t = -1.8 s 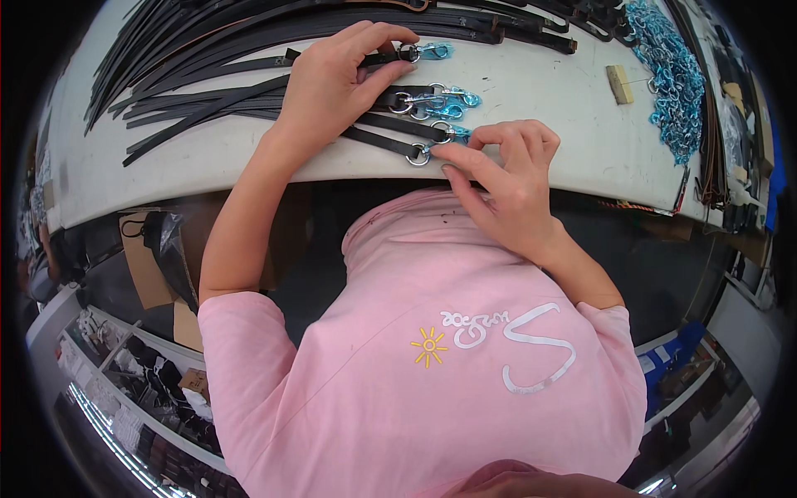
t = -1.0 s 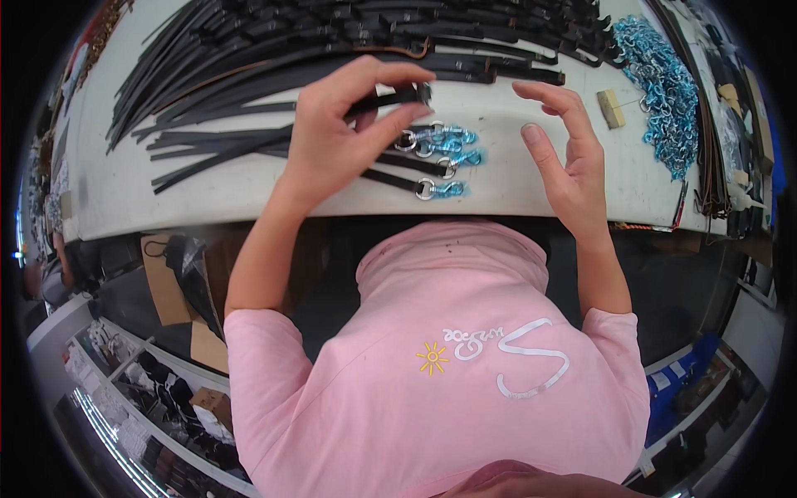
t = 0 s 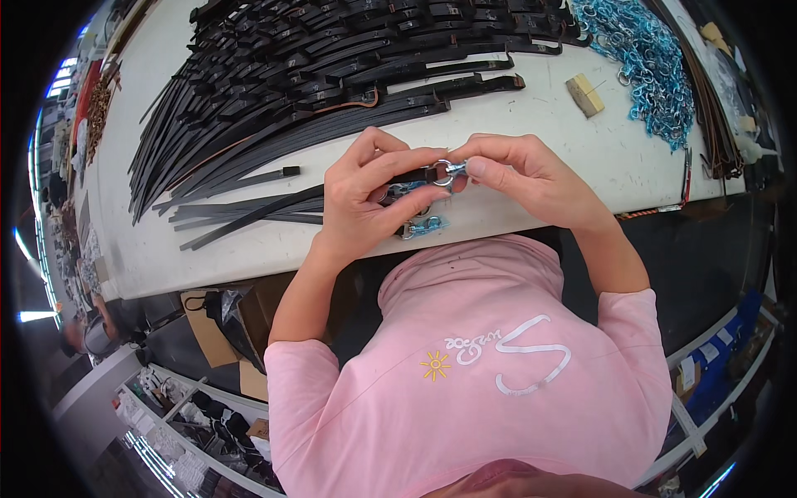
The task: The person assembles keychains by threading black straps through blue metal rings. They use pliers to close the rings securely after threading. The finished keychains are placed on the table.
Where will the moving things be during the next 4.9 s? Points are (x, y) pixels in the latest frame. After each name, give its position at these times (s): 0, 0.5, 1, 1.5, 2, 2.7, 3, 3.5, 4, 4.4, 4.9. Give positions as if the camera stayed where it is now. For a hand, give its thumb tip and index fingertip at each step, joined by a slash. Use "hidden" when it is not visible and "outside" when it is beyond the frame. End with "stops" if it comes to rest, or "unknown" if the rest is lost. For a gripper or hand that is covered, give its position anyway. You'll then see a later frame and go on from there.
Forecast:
left hand: (441, 194)/(444, 151) (450, 199)/(455, 166) (437, 186)/(439, 165) (438, 185)/(438, 166) (441, 188)/(439, 171) (431, 183)/(424, 169) (429, 182)/(421, 167) (414, 178)/(417, 169) (409, 173)/(416, 173) (411, 168)/(421, 173) (425, 172)/(429, 173)
right hand: (464, 168)/(450, 181) (469, 183)/(464, 186) (459, 174)/(463, 181) (457, 175)/(463, 181) (453, 177)/(460, 180) (453, 169)/(444, 168) (448, 170)/(441, 167) (445, 171)/(449, 172) (442, 169)/(447, 168) stops

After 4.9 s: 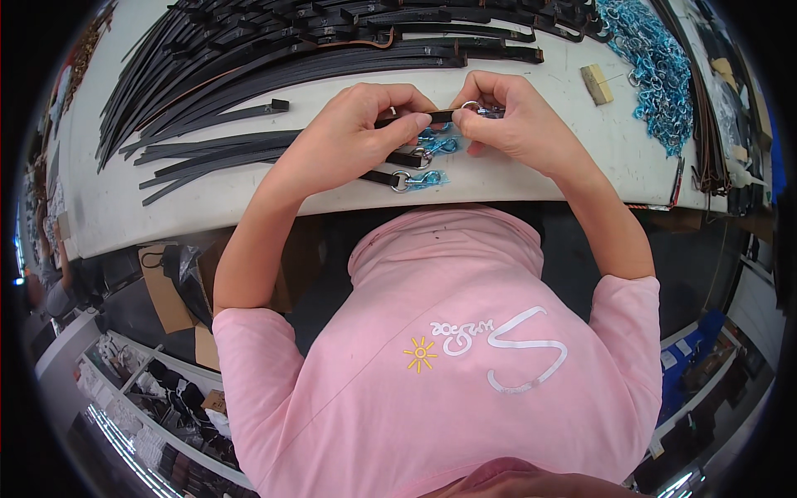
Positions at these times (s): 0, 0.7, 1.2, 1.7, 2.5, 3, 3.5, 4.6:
black strap with blue snap hook: (289, 138) (294, 137) (301, 130) (303, 131) (302, 134) (298, 134) (299, 138) (317, 146)
left hand: (432, 122)/(433, 126) (431, 118)/(425, 117) (435, 121)/(431, 104) (429, 120)/(431, 100) (424, 137)/(419, 119) (425, 129)/(419, 110) (420, 141)/(419, 123) (432, 129)/(429, 136)
right hand: (453, 118)/(456, 122) (447, 108)/(449, 112) (456, 107)/(446, 109) (455, 111)/(447, 109) (436, 131)/(453, 142) (451, 110)/(445, 128) (437, 132)/(455, 142) (444, 124)/(450, 138)

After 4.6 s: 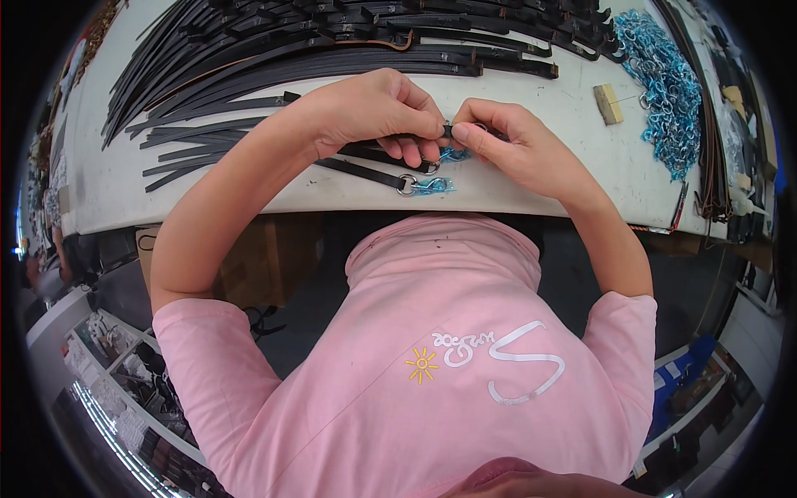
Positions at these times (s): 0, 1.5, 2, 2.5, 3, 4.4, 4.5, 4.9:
black strap with blue snap hook: (326, 142) (352, 148) (352, 146) (353, 144) (351, 145) (416, 133) (423, 133) (351, 163)
left hand: (443, 135)/(439, 142) (448, 128)/(442, 144) (447, 125)/(443, 141) (446, 122)/(445, 136) (444, 125)/(442, 137) (439, 123)/(442, 138) (435, 122)/(438, 138) (396, 165)/(396, 154)
right hand: (456, 131)/(460, 145) (458, 136)/(464, 148) (459, 133)/(464, 147) (459, 129)/(464, 145) (457, 128)/(463, 145) (462, 133)/(463, 147) (463, 133)/(463, 148) (440, 163)/(439, 160)

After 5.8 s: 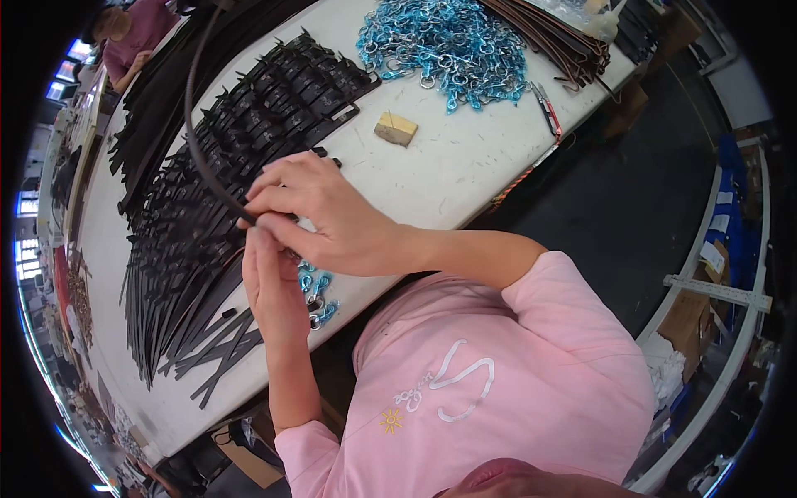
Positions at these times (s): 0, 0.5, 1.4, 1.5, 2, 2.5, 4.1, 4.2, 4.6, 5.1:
black strap with blue snap hook: (191, 124) (275, 209) (294, 228) (296, 230) stops
red and black thread snips: (547, 110) (562, 97) (353, 261) (349, 262) (348, 263) (348, 263) (337, 259) stops
left hand: (252, 232)/(268, 206) (291, 292)/(310, 277) (313, 300)/(316, 286) (315, 299)/(317, 285) stops
right hand: (267, 225)/(253, 210) (554, 101)/(564, 88) (340, 270)/(339, 266) (337, 271)/(336, 268) (337, 271)/(336, 266) (339, 273)/(333, 268) (326, 268)/(328, 260) stops

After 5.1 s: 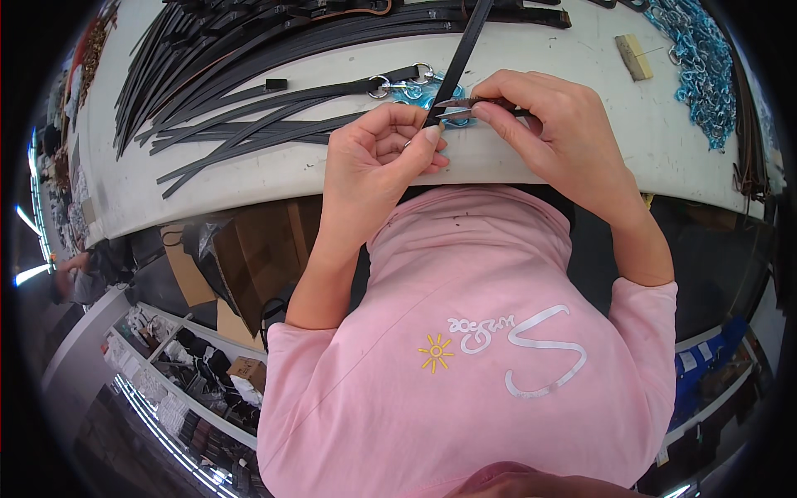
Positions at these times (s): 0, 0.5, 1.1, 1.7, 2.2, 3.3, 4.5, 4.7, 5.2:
black strap with blue snap hook: (466, 45) (467, 46) (470, 42) (459, 41) (457, 47) (473, 21) (453, 13) (452, 6) (457, 6)
red and black thread snips: (487, 107) (485, 111) (478, 105) (483, 108) (476, 109) (449, 102) (438, 82) (434, 76) (440, 72)
left hand: (434, 130)/(434, 125) (434, 131)/(434, 124) (431, 134)/(432, 125) (424, 127)/(426, 120) (424, 130)/(425, 121) (425, 129)/(427, 120) (392, 114)/(398, 123) (385, 116)/(397, 125) (407, 117)/(408, 113)
right hand: (484, 112)/(488, 104) (483, 114)/(486, 108) (476, 109)/(470, 96) (475, 111)/(479, 104) (474, 113)/(477, 108) (467, 98)/(471, 89) (395, 96)/(400, 101) (393, 96)/(400, 99) (407, 86)/(411, 89)

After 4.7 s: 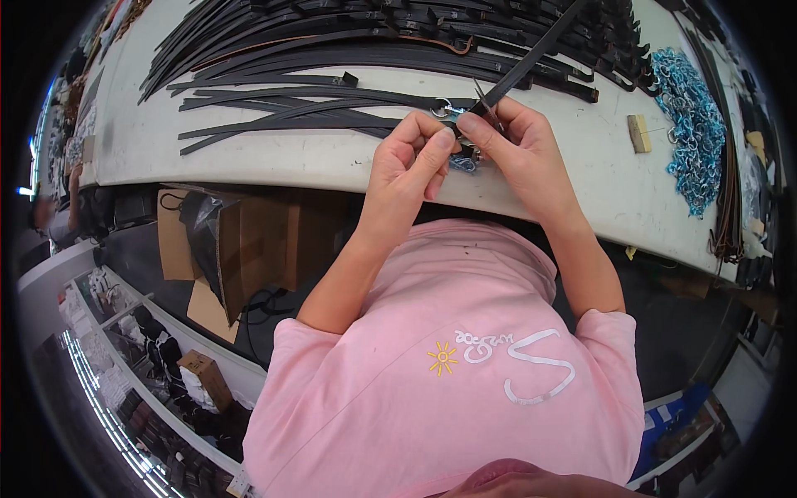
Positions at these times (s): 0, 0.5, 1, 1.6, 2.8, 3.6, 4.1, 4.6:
black strap with blue snap hook: (523, 67) (522, 67) (516, 66) (522, 72) (504, 101) (505, 95) (506, 84) (178, 96)
red and black thread snips: (493, 117) (495, 115) (490, 114) (506, 123) (504, 158) (502, 153) (569, 154) (691, 217)
left hand: (446, 137)/(451, 148) (458, 144)/(457, 142) (446, 134)/(458, 148) (464, 153)/(474, 148) (468, 155)/(471, 147) (459, 154)/(464, 148) (456, 152)/(457, 151) (188, 169)/(203, 164)
right hand: (459, 123)/(459, 128) (468, 119)/(466, 123) (458, 118)/(459, 125) (487, 129)/(493, 126) (503, 165)/(507, 156) (498, 159)/(501, 150) (563, 159)/(566, 148) (703, 211)/(715, 200)

